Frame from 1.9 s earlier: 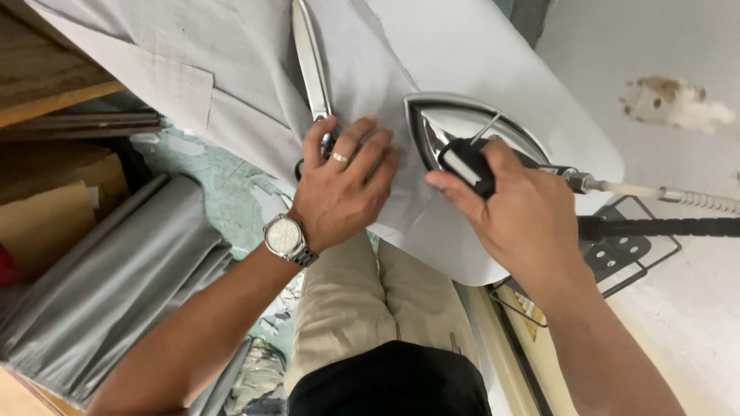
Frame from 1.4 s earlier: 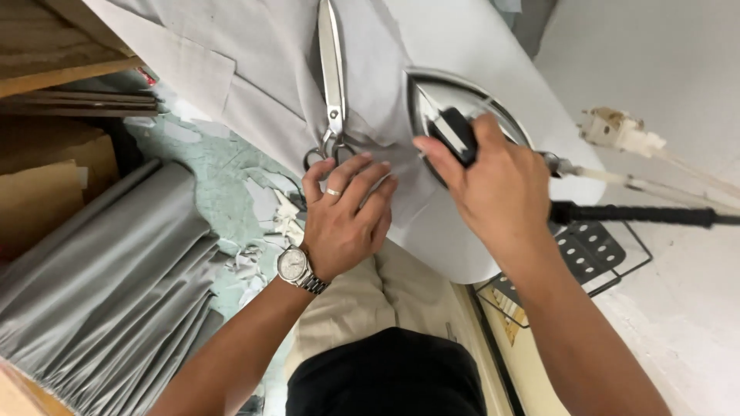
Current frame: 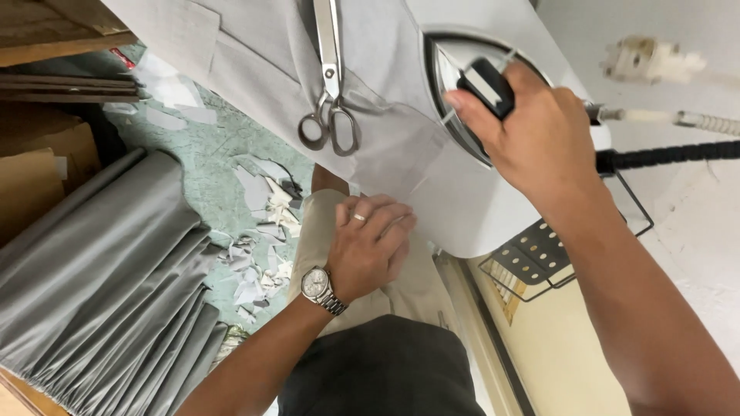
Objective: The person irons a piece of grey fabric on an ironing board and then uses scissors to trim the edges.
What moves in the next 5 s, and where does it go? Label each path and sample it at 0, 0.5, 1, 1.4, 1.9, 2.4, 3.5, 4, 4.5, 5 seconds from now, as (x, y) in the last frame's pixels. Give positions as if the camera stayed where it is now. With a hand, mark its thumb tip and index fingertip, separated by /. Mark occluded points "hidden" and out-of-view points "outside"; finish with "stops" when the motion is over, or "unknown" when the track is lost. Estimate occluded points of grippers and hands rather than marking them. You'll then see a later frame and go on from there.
steam iron with black handle: (491, 92) (508, 105) (490, 112) (485, 95) (472, 67) (464, 54) (486, 134) (467, 109) (468, 96) (525, 127)
grey fabric garment with striped trim: (272, 69) (282, 61) (271, 59) (274, 56) (270, 55) (268, 50) (270, 42) (255, 32) (251, 31) (259, 34)
left hand: (399, 230)/(413, 219) (397, 185)/(407, 178) (415, 221)/(421, 214) (405, 217)/(412, 208) (404, 221)/(411, 212) (401, 219)/(408, 211) (400, 214)/(407, 208) (392, 208)/(398, 202) (377, 207)/(385, 197) (375, 221)/(384, 215)
right hand: (453, 99)/(506, 98) (477, 108)/(520, 112) (444, 142)/(503, 135) (431, 119)/(496, 109) (423, 68)/(479, 70) (420, 49)/(473, 61) (446, 147)/(488, 137) (430, 108)/(469, 116) (438, 91)/(497, 72) (513, 104)/(529, 138)

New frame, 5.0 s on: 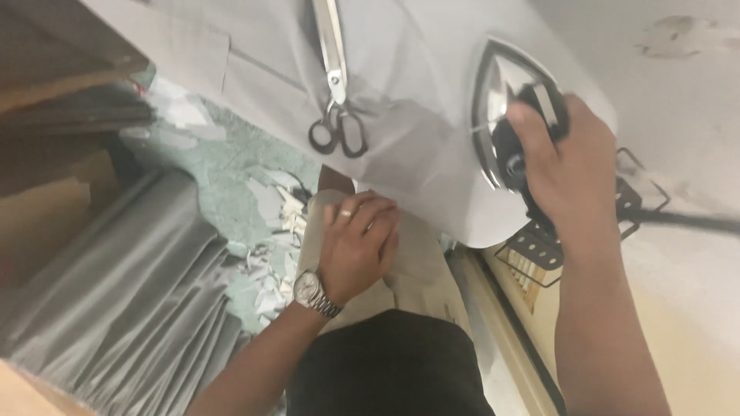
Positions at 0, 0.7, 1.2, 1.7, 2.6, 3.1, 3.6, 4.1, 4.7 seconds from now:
steam iron with black handle: (526, 121) (467, 106) (464, 108) (471, 122) (584, 247) (547, 226) (537, 225) stops
large metal tailor's scissors: (335, 74) (335, 74) (335, 74) (335, 74) (335, 74) (335, 74) (335, 74) (313, 60) (474, 152)
grey fabric garment with striped trim: (272, 64) (269, 54) (251, 32) outside stops
left hand: (389, 223)/(398, 216) (382, 205)/(389, 195) (382, 198)/(386, 188) (393, 117)/(410, 92) (423, 105)/(409, 74) (420, 105)/(401, 41) (415, 102)/(403, 34) (198, 54)/(184, 10) (230, 95)/(231, 32)
right hand: (512, 102)/(531, 130) (432, 108)/(482, 100) (423, 117)/(471, 126) (432, 123)/(475, 138) (627, 226)/(613, 249) (614, 215)/(594, 221) (543, 226)/(557, 229) (305, 83)/(322, 52) (461, 152)/(476, 149)

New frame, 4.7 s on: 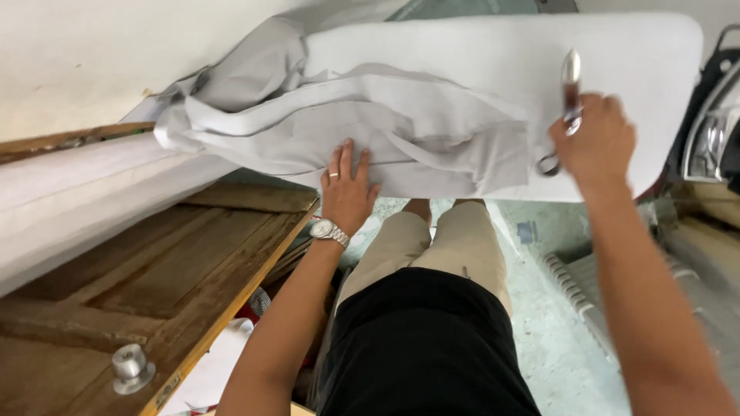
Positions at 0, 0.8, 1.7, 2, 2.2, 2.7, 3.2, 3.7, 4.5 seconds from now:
large metal tailor's scissors: (570, 116) (596, 114) stops
grey fabric garment with striped trim: (341, 127) (344, 144) (383, 143) (366, 124) (375, 123) (386, 130) (400, 144) (388, 149) (399, 150)
left hand: (379, 184)/(366, 150) (336, 154)/(318, 118) (277, 137)/(287, 134) (349, 181)/(342, 164) (385, 176)/(387, 173) (433, 107)/(433, 111) (426, 89)/(414, 91) (417, 109)/(416, 62) (423, 94)/(427, 91)
right hand: (564, 122)/(579, 111) (516, 140)/(530, 105) (646, 172)/(646, 159) (524, 200)/(534, 182) (501, 193)/(503, 177) (454, 206)/(452, 202) (447, 146)/(439, 132) (449, 155)/(446, 167) (485, 136)/(494, 133)

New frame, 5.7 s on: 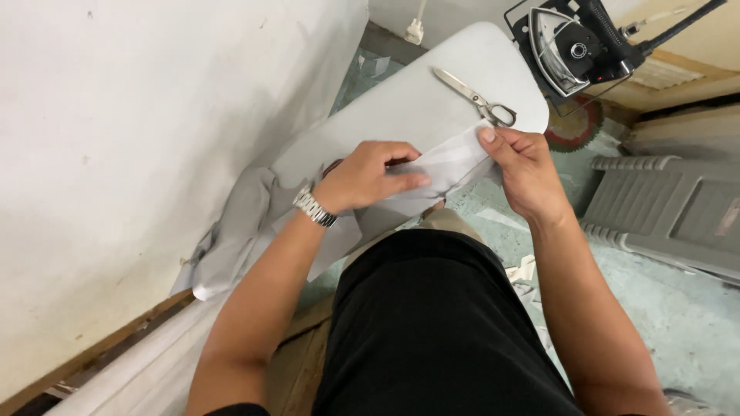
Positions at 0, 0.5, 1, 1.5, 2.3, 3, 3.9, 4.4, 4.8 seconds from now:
grey fabric garment with striped trim: (358, 214) (345, 215) (344, 196) (366, 164) (375, 235) (331, 208) (337, 208) (352, 198) (352, 180)
left hand: (425, 186)/(422, 171) (399, 178)/(399, 189) (380, 163)/(379, 154) (344, 200)/(345, 193) (280, 259)/(287, 266) (376, 196)/(355, 173) (346, 176)/(332, 169) (308, 184)/(307, 184) (355, 222)/(345, 206)
right hand: (481, 131)/(472, 143) (501, 127)/(496, 109) (436, 130)/(435, 121) (494, 14)/(499, 1) (552, 133)/(549, 131) (478, 137)/(478, 124) (460, 166)/(453, 156) (472, 122)/(467, 121) (493, 181)/(485, 163)

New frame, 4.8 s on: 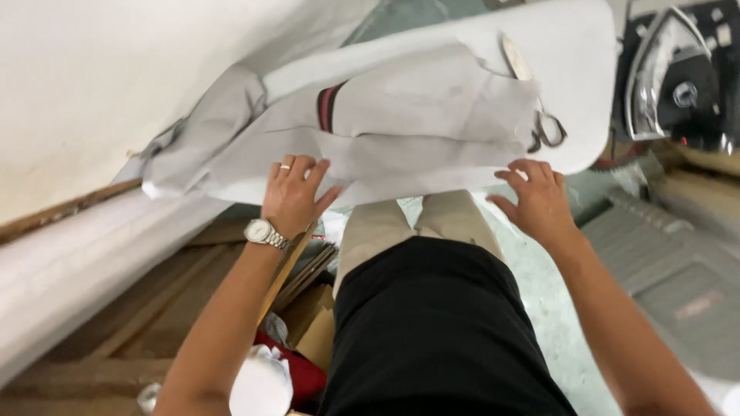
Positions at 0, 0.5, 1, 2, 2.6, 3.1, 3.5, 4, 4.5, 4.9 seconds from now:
large metal tailor's scissors: (527, 83) (527, 83) (527, 83) (527, 83) (527, 83) (527, 83) (527, 83) (525, 79) (558, 62) (558, 62)
grey fabric garment with striped trim: (347, 133) (340, 130) (343, 134) (245, 215) (309, 142) (324, 118) (335, 117) (342, 145) (329, 136) (329, 136)
left hand: (332, 183)/(327, 162) (406, 143)/(411, 130) (394, 112)/(393, 106) (90, 324)/outside (216, 68)/(196, 48) (408, 156)/(398, 114) (362, 126)/(348, 92) (360, 153)/(335, 124) (386, 158)/(367, 123) (428, 148)/(420, 119)
right hand: (496, 195)/(498, 172) (454, 183)/(454, 181) (459, 154)/(432, 160) (395, 249)/(396, 212) (438, 148)/(447, 144) (468, 119)/(481, 88) (434, 171)/(441, 136) (520, 106)/(527, 86) (458, 165)/(464, 129) (481, 93)/(507, 47)

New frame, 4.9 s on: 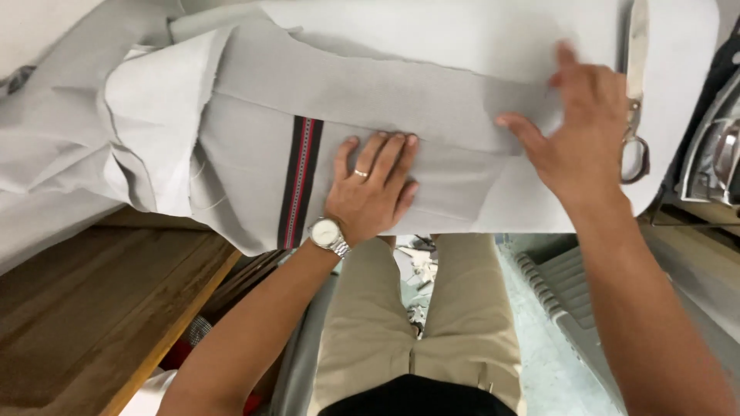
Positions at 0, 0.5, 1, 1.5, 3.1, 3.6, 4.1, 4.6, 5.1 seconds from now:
steam iron with black handle: (717, 150) (717, 150) (717, 150) (717, 150) (717, 150) outside (573, 249) (500, 191) (496, 188)
grey fabric garment with striped trim: (277, 139) (274, 144) (265, 159) (258, 152) stops
left hand: (418, 183)/(413, 142) (415, 189)/(412, 146) (412, 191)/(392, 176) (399, 181)/(389, 138) (440, 206)/(435, 154) (443, 206)/(438, 157) (410, 193)/(407, 153) (352, 171)/(340, 130) (344, 175)/(323, 126)
right hand: (504, 121)/(554, 64) (501, 115)/(519, 90) (489, 199)/(484, 199) (486, 168)/(483, 158) (731, 152)/outside outside (529, 256)/(553, 278) (458, 228)/(512, 209) (455, 228)/(508, 207)

